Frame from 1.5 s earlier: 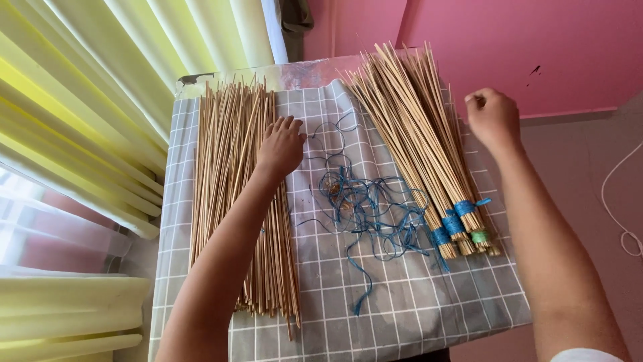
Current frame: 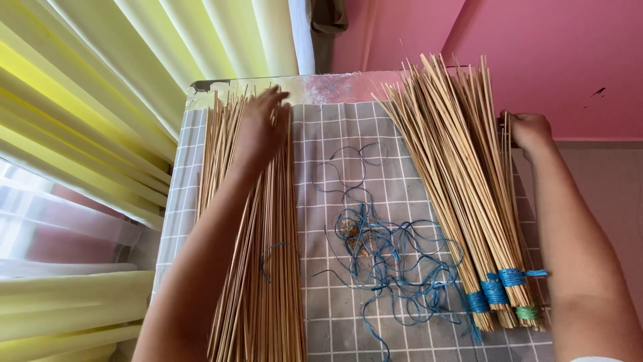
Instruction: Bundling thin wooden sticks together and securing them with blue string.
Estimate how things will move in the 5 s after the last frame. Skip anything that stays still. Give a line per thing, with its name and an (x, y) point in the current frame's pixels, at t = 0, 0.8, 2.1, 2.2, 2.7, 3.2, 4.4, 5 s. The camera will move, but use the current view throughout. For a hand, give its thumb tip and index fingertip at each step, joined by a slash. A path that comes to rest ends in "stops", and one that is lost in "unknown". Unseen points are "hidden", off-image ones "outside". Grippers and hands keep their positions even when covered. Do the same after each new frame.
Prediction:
gray checkered tablecloth: (342, 261) (342, 250) outside stops
short scrap of blue string: (266, 255) (266, 255) (266, 255) (266, 255) (256, 252) (297, 269) hidden hidden
left hand: (287, 105)/(289, 93) (177, 127)/(176, 132) (297, 152)/(341, 148) (229, 146)/(276, 129) (265, 226)/(267, 222) (295, 277)/(303, 267) (234, 253)/(229, 257) (244, 255)/(234, 258)
right hand: (501, 111)/(505, 116) (502, 113)/(511, 109) (317, 239)/(299, 189) (349, 191)/(354, 154) (312, 260)/(316, 249) (387, 186)/(387, 178) (270, 272)/(287, 276) (310, 244)/(310, 234)

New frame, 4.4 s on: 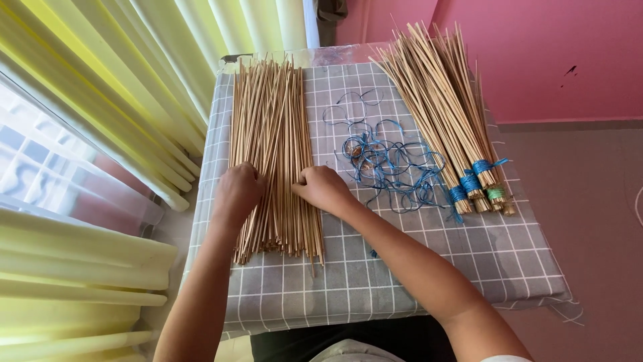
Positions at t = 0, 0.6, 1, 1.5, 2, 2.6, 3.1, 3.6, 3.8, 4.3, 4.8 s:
untied handful of thin wooden sticks: hidden (319, 143) (332, 146) (308, 109) (323, 115) (322, 116) (329, 119) (336, 117) (334, 117) (351, 123) (347, 121)
left hand: (262, 180)/(257, 186) (270, 180)/(262, 184) (266, 178)/(260, 179) (313, 136)/(312, 138) (277, 172)/(264, 173) (293, 143)/(286, 145) (284, 164)/(267, 170) (278, 171)/(269, 175) (299, 171)/(297, 175) (262, 167)/(254, 169) (259, 164)/(255, 167)
right hand: (293, 188)/(305, 196) (325, 166)/(324, 161) (334, 159)/(329, 155) (325, 160)/(315, 161) (338, 152)/(328, 154) (335, 155)/(323, 158) (333, 155)/(327, 166) (342, 151)/(336, 159) (338, 151)/(327, 161) (342, 145)/(336, 164) (341, 149)/(336, 164)

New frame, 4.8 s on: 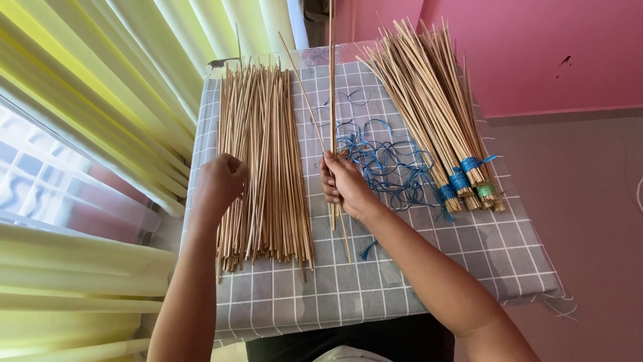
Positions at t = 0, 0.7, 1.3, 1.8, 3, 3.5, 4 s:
untied handful of thin wooden sticks: (332, 123) (336, 130) (328, 124) (326, 124) (312, 120) (322, 121) (305, 122)
left hand: (245, 169)/(242, 172) (270, 167)/(259, 170) (285, 151)/(282, 151) (274, 166)/(259, 172) (293, 138)/(294, 141) (272, 173)/(266, 183) (301, 145)/(302, 146)
right hand: (327, 151)/(323, 166) (326, 153)/(322, 166) (323, 154)/(315, 166) (322, 156)/(318, 168) (317, 157)/(315, 174) (322, 155)/(319, 171) (308, 165)/(309, 177)

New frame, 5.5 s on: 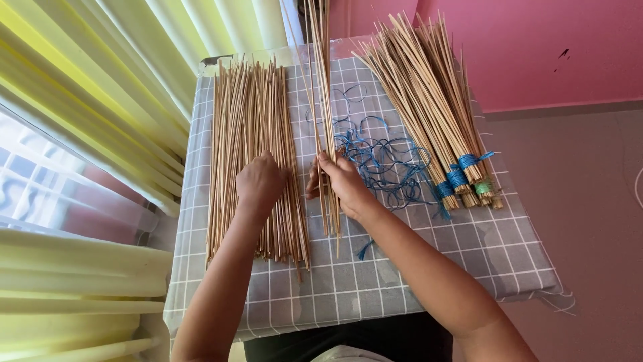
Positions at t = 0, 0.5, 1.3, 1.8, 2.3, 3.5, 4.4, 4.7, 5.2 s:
untied handful of thin wooden sticks: (327, 121) (328, 121) (314, 106) (346, 110) (374, 104) (388, 97) (380, 101) stops
left hand: (290, 172)/(271, 172) (274, 156)/(272, 158) (335, 112)/(342, 90) (361, 153)/(352, 162) (309, 202)/(308, 178) (317, 185)/(324, 138) (295, 161)/(301, 168) (296, 157)/(310, 154) (308, 173)/(319, 181)
right hand: (319, 152)/(312, 162) (321, 153)/(314, 160) (312, 165)/(313, 163) (315, 173)/(322, 184) (337, 136)/(346, 169) (347, 129)/(355, 161) stops

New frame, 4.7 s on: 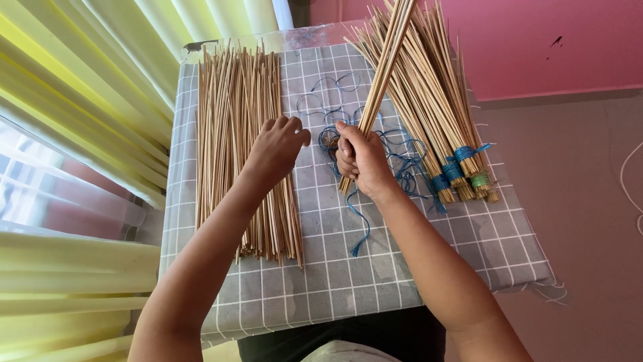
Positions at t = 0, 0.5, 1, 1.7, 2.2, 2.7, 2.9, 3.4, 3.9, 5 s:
untied handful of thin wooden sticks: (378, 88) (377, 89) (376, 91) (327, 98) (317, 100) (308, 96) (312, 93) (329, 86) (300, 89) (372, 94)
left hand: (288, 149)/(303, 146) (301, 166)/(313, 174) (289, 152)/(305, 158) (281, 157)/(256, 143) (267, 146)/(266, 152) (294, 101)/(291, 105) (305, 105)/(313, 102) (315, 124)/(333, 102) (316, 113)/(329, 127) (354, 138)/(358, 159)
right hand: (339, 121)/(348, 155) (340, 122)/(348, 154) (338, 124)/(347, 156) (318, 144)/(324, 165) (311, 154)/(312, 168) (300, 153)/(305, 163) (306, 152)/(310, 163) (308, 165)/(306, 177) (297, 177)/(300, 177) (343, 113)/(330, 124)

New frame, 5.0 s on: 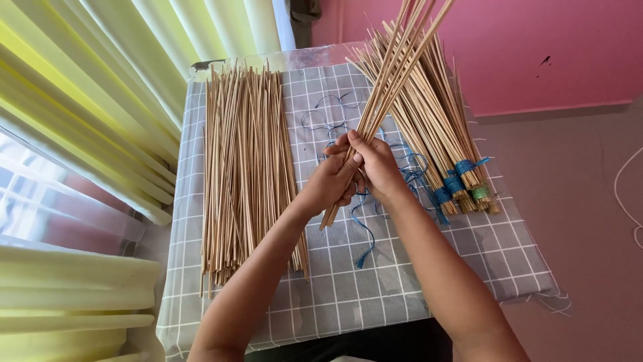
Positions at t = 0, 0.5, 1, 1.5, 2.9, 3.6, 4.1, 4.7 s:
untied handful of thin wooden sticks: (376, 111) (368, 106) (327, 110) (327, 111) (341, 109) (347, 109) (356, 109) (357, 109)
left hand: (359, 152)/(363, 172) (348, 175)/(348, 181) (330, 170)/(333, 169) (325, 167)/(327, 169) (323, 169)/(326, 172) (327, 173)/(328, 176) (324, 175)/(333, 176) (326, 173)/(334, 174)
right hand: (349, 128)/(336, 139) (349, 130)/(334, 139) (330, 146)/(325, 139) stops

